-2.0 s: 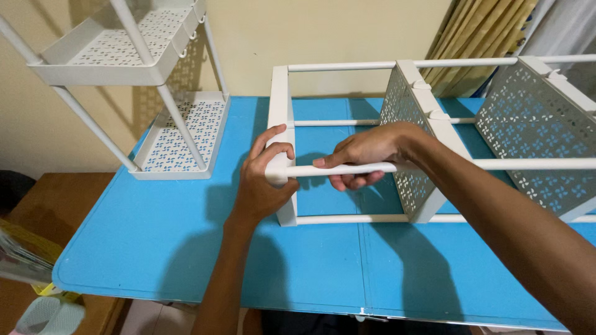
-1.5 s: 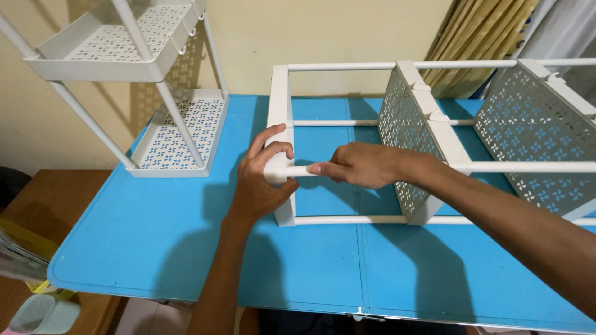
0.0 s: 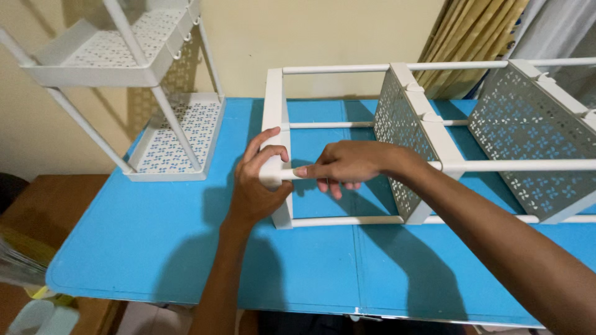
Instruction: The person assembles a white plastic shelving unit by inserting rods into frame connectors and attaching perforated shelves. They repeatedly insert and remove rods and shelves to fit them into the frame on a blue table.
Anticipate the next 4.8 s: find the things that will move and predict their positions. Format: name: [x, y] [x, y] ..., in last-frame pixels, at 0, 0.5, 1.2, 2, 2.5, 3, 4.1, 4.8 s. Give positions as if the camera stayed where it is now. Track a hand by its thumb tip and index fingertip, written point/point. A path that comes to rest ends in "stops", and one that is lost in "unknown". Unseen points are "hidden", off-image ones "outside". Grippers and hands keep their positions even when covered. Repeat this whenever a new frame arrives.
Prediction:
white plastic shelving frame with rods: [433, 144] [430, 144] [433, 147] [435, 148] [441, 146] [445, 144] [486, 114] [485, 100]
white perforated shelf tray: [277, 152] [275, 152] [277, 154] [276, 155] [275, 154] [275, 152] [272, 126] [269, 102]
left hand: [287, 182]/[285, 160] [286, 184]/[283, 164] [286, 188]/[284, 167] [285, 186]/[285, 165] [284, 182]/[285, 160] [301, 209]/[247, 166] [301, 164]/[250, 112] [288, 101]/[262, 56]
right hand: [297, 172]/[331, 193] [296, 174]/[337, 192] [301, 188]/[328, 179] [308, 184]/[336, 176] [338, 190]/[348, 166] [415, 219]/[454, 192] [440, 121]/[472, 81] [443, 63]/[459, 28]

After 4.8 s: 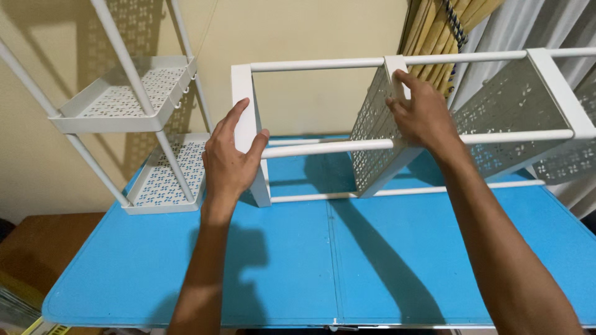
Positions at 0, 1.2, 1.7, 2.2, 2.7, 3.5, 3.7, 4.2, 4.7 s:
white plastic shelving frame with rods: [419, 128] [416, 133] [410, 135] [407, 132] [406, 132] [400, 132] stops
white perforated shelf tray: [250, 135] [252, 146] stops
left hand: [265, 134]/[243, 100] [263, 105]/[246, 85] [260, 107]/[246, 84] [257, 102]/[245, 83] [258, 92]/[265, 93] [269, 126]/[263, 104] [262, 125]/[261, 103] stops
right hand: [389, 101]/[399, 74] [377, 77]/[385, 73] [349, 89]/[369, 87] [332, 88]/[348, 92] [275, 107]/[296, 108] [272, 113]/[308, 127] [271, 112]/[314, 129] [274, 119]/[308, 121] [276, 123]/[307, 119]

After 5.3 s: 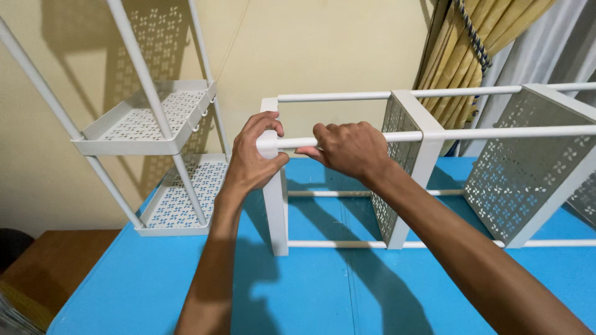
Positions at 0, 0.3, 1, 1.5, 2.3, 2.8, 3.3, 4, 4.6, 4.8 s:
white perforated shelf tray: [274, 177] [273, 177] [271, 185] [271, 186] stops
left hand: [282, 155]/[279, 136] [282, 154]/[280, 135] [280, 160]/[275, 149] [282, 159]/[276, 149] [281, 158]/[275, 149] [296, 185]/[280, 139] [281, 172]/[273, 135] [282, 168]/[274, 138] [293, 181]/[279, 138] [285, 175]/[279, 138]
right hand: [297, 151]/[330, 143] [297, 149]/[322, 146] [296, 149]/[343, 165] [301, 162]/[332, 160] [301, 162]/[335, 156] [302, 163]/[335, 154] [301, 161]/[336, 152] [303, 161]/[339, 152] [304, 161]/[337, 158] [303, 161]/[335, 158]

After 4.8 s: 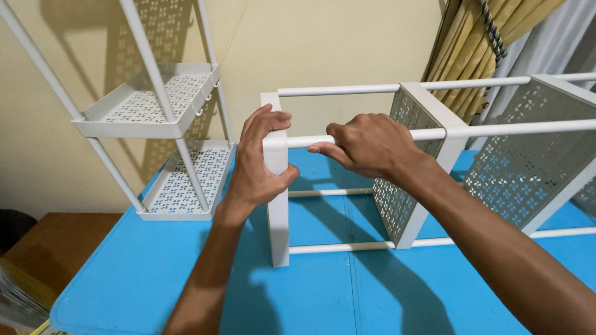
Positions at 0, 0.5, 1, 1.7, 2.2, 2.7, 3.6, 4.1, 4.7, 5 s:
white perforated shelf tray: [276, 180] [276, 182] [275, 181] [272, 184] [272, 183] [272, 183] [280, 185] [278, 186] [272, 204] [270, 217]
left hand: [290, 164]/[286, 125] [287, 163]/[287, 139] [287, 162]/[288, 135] [285, 163]/[282, 138] [287, 164]/[283, 139] [288, 162]/[283, 137] [302, 191]/[278, 129] [297, 176]/[282, 119] [292, 167]/[279, 112] [292, 165]/[278, 115]
right hand: [310, 150]/[343, 147] [313, 154]/[340, 157] [302, 152]/[343, 158] [304, 149]/[339, 161] [304, 157]/[340, 156] [307, 159]/[344, 148] [316, 157]/[346, 146] [318, 146]/[344, 136] [316, 137]/[342, 130] [320, 134]/[342, 126]

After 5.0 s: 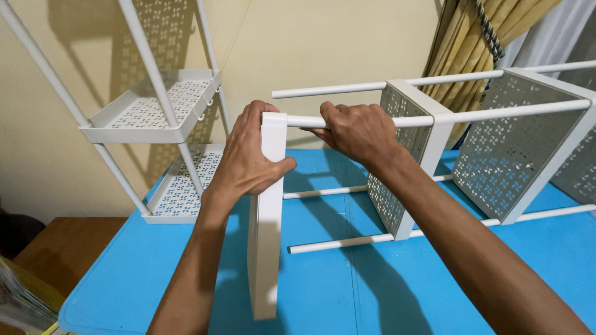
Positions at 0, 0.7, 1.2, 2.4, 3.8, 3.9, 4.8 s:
white perforated shelf tray: [266, 212] [271, 228] [273, 228] [273, 228] [273, 232] [276, 232] [273, 205]
left hand: [287, 162]/[272, 114] [288, 166]/[271, 137] [288, 166]/[273, 135] [290, 154]/[283, 127] [272, 134]/[285, 138] [273, 133]/[285, 136] [285, 228]/[255, 176]
right hand: [314, 132]/[336, 124] [313, 134]/[335, 126] [302, 134]/[332, 138] [300, 125]/[335, 143] [300, 141]/[330, 136] [299, 141]/[328, 134] [300, 124]/[329, 122]

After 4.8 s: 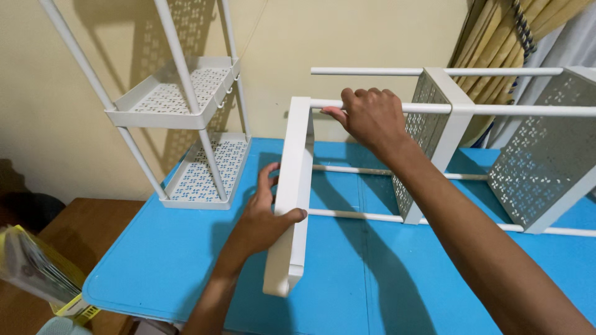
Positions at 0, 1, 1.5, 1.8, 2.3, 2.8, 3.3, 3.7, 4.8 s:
white perforated shelf tray: [293, 191] [286, 191] [292, 180] [290, 177] [282, 178] [266, 176] [261, 168] [269, 170] [275, 163]
left hand: [304, 213]/[276, 161] [292, 192]/[282, 152] [283, 206]/[276, 168] [275, 250]/[259, 185] [264, 231]/[236, 197] [236, 188]/[217, 155] [226, 129]/[215, 106] [240, 157]/[221, 128] [258, 254]/[246, 231]
right hand: [324, 111]/[353, 110] [325, 109]/[352, 107] [332, 107]/[361, 105] [333, 104]/[362, 105] [335, 103]/[366, 107] [335, 105]/[367, 109] [337, 106]/[368, 110] stops

